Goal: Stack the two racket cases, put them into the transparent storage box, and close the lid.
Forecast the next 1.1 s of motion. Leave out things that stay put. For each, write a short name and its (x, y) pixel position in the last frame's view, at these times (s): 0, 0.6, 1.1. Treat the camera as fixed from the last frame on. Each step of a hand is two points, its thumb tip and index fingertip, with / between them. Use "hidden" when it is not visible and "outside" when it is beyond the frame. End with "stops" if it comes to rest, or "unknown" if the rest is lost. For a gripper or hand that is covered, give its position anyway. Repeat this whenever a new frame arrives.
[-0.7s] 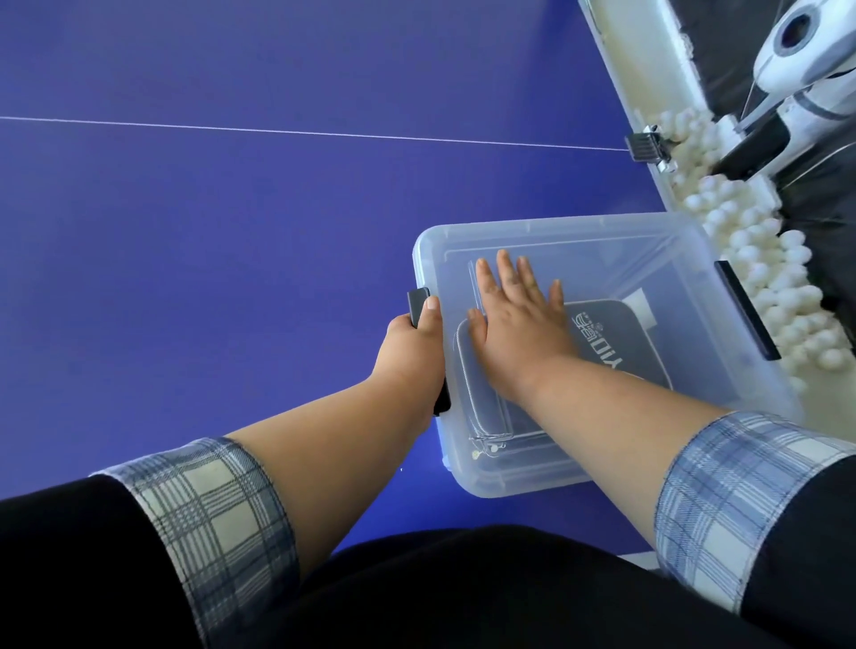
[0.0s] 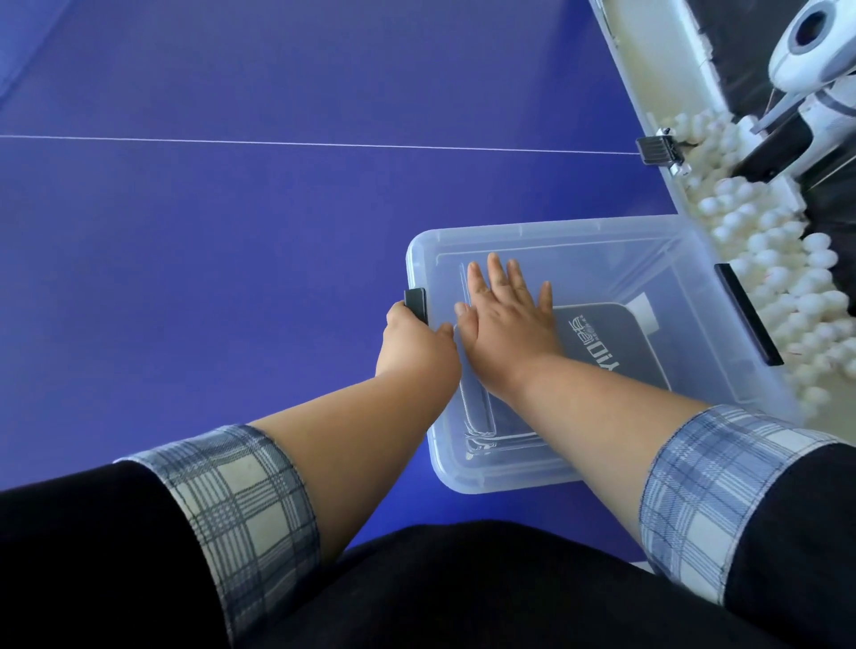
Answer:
left hand: (441, 319)/(422, 320) (452, 318)/(401, 295) (433, 351)/(414, 337)
right hand: (464, 304)/(474, 263) (475, 295)/(480, 261) (718, 331)/(711, 326)

